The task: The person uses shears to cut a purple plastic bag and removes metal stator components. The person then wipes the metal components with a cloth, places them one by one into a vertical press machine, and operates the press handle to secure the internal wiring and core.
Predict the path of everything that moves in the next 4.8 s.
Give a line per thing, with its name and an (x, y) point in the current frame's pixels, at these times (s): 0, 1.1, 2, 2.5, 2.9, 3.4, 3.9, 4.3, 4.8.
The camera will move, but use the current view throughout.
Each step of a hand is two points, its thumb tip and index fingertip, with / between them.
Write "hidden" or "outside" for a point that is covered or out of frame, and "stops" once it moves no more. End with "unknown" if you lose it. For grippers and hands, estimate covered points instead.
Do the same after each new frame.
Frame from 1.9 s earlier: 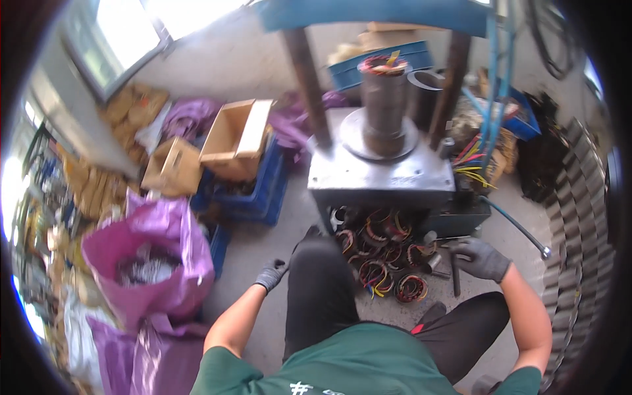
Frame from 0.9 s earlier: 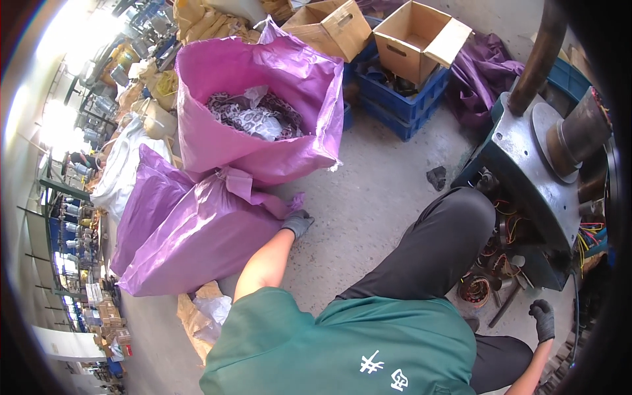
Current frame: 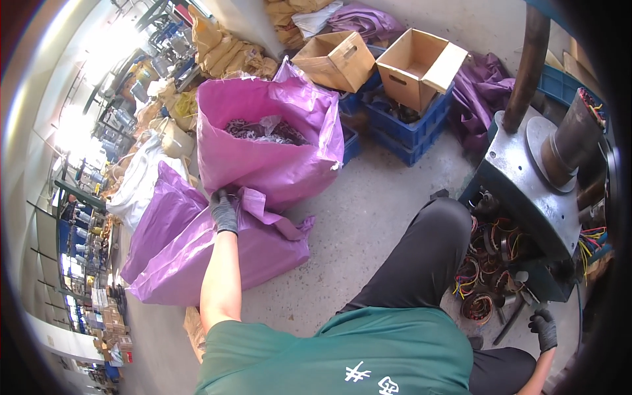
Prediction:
purple woven sack with tied neck: (222, 252) (232, 253) (234, 252) (234, 253) (237, 256) (227, 254) (304, 232) (319, 201) (339, 224)
left hand: (221, 189)/(223, 187) (216, 198)/(211, 188) (212, 190)/(216, 191) (236, 200)/(246, 183) (248, 209)/(247, 207) (264, 213)/(259, 223) (317, 155)/(315, 159) (314, 123)/(313, 121) (503, 162)/(507, 160)
right hand: (537, 318)/(536, 312) (538, 317)/(537, 311) (539, 317)/(538, 311) (539, 318)/(539, 312) (539, 319)/(538, 314) (539, 321)/(538, 315) (539, 322)/(536, 318) (522, 347)/(523, 344) outside

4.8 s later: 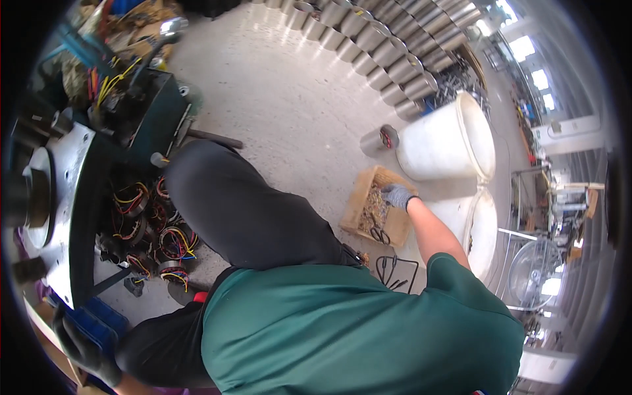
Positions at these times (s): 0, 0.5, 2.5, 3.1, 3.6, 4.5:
black-handled shears: (378, 231) (363, 231) outside outside outside outside
left hand: (64, 322)/(60, 308) (112, 249)/(109, 243) outside outside outside outside
right hand: (381, 198)/(380, 195) (365, 232)/(370, 231) outside outside outside outside

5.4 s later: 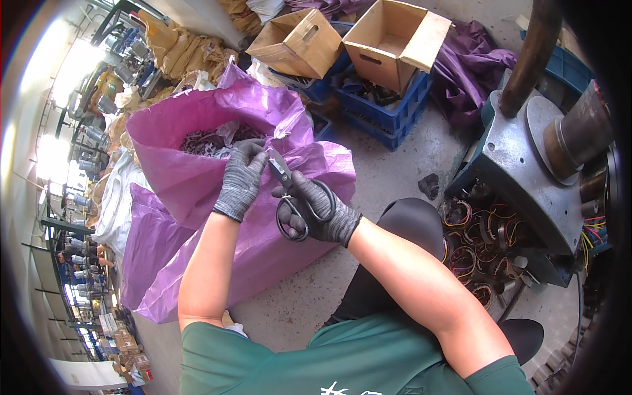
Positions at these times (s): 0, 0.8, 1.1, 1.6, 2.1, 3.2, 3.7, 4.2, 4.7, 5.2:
purple woven sack with tied neck: (253, 239) (259, 243) (263, 237) (255, 255) (231, 241) (262, 247) (264, 251) (269, 248) stops
black-handled shears: (293, 191) (339, 160) (335, 163) (320, 168) (321, 167) (329, 168) (331, 168) (325, 165) (320, 167) (320, 167)
white string: (268, 148) (283, 166) (288, 168) (293, 190) (294, 188) (286, 185) (295, 184) (298, 181) (290, 187) (297, 186)
left hand: (265, 155)/(265, 155) (265, 173)/(266, 161) (278, 167)/(276, 159) (291, 197)/(295, 191) (286, 197)/(291, 187) (267, 179)/(266, 175) (286, 185)/(290, 176) (291, 186)/(292, 179) (280, 182)/(280, 177) (290, 189)/(289, 183)
right hand: (297, 168)/(276, 193) (313, 169)/(322, 150) (312, 174)/(319, 154) (296, 173)/(307, 166) (302, 176)/(312, 168) (307, 177)/(313, 173) (311, 179)/(316, 171) (297, 179)/(309, 168) stops

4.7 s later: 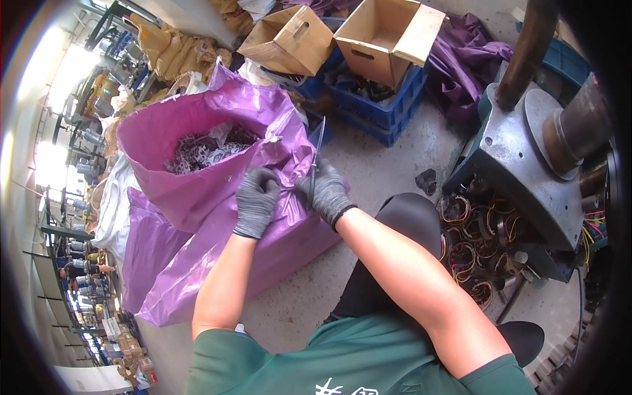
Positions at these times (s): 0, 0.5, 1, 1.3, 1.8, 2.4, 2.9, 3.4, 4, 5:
purple woven sack with tied neck: (259, 249) (264, 249) (267, 248) (269, 250) (264, 248) (272, 242) (267, 300) stops
black-handled shears: (315, 165) (315, 165) (315, 164) (313, 165) (314, 166) (325, 163) (472, 139) (518, 343) outside hidden
white string: (284, 187) (292, 186) (295, 184) (292, 185) (289, 187) (281, 183) (363, 219) (454, 187) (464, 190) hidden
left hand: (274, 182)/(275, 177) (285, 188)/(283, 182) (286, 185)/(284, 181) (281, 184)/(279, 177) (283, 188)/(282, 177) (268, 185)/(268, 181) (442, 267)/(436, 262) (544, 171)/(542, 169) (534, 164)/(536, 162) (559, 285)/(551, 287)
right hand: (293, 179)/(301, 164) (295, 179)/(304, 167) (293, 178)/(300, 162) (292, 179)/(301, 161) (292, 177)/(302, 161) (304, 172)/(313, 163) (450, 152)/(459, 127) (509, 350)/(513, 345) outside (518, 265)/(521, 258)

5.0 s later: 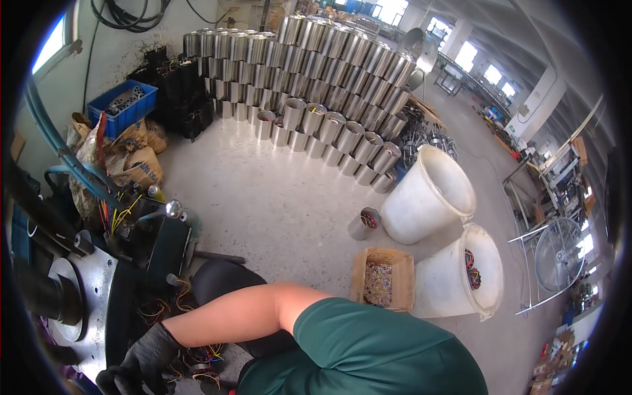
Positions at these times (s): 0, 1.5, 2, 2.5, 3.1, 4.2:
white string: hidden hidden outside (136, 390) (121, 294) (147, 294)
left hand: (116, 376)/(125, 374) outside unknown
right hand: (144, 385)/(138, 386) (116, 339)/(108, 344) (126, 307)/(104, 299) (139, 358)/(119, 342) (125, 276)/(115, 271) (147, 226)/(136, 235)

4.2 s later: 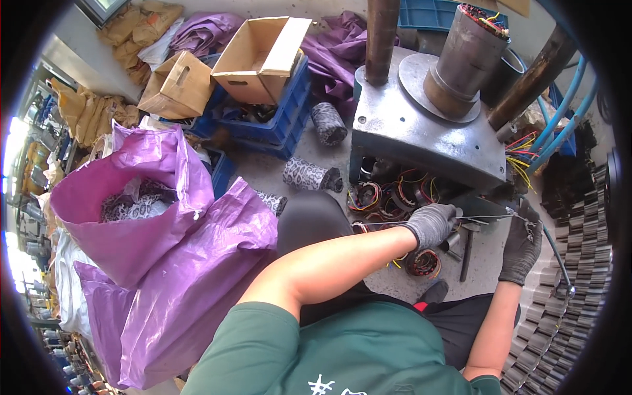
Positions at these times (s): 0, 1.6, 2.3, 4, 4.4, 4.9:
white string: (484, 217) (519, 220) hidden (459, 219) (460, 232) (511, 227)
left hand: (455, 221)/(451, 217) (430, 228)/(436, 225) (429, 165)/(427, 165) (458, 157)/(451, 168) (482, 174)/(480, 181) (461, 238)/(464, 234)
right hand: (537, 225)/(532, 213) (555, 235)/(563, 219) (397, 205)/(399, 192) (466, 228)/(458, 212) (450, 246)/(439, 244) (549, 231)/(545, 213)

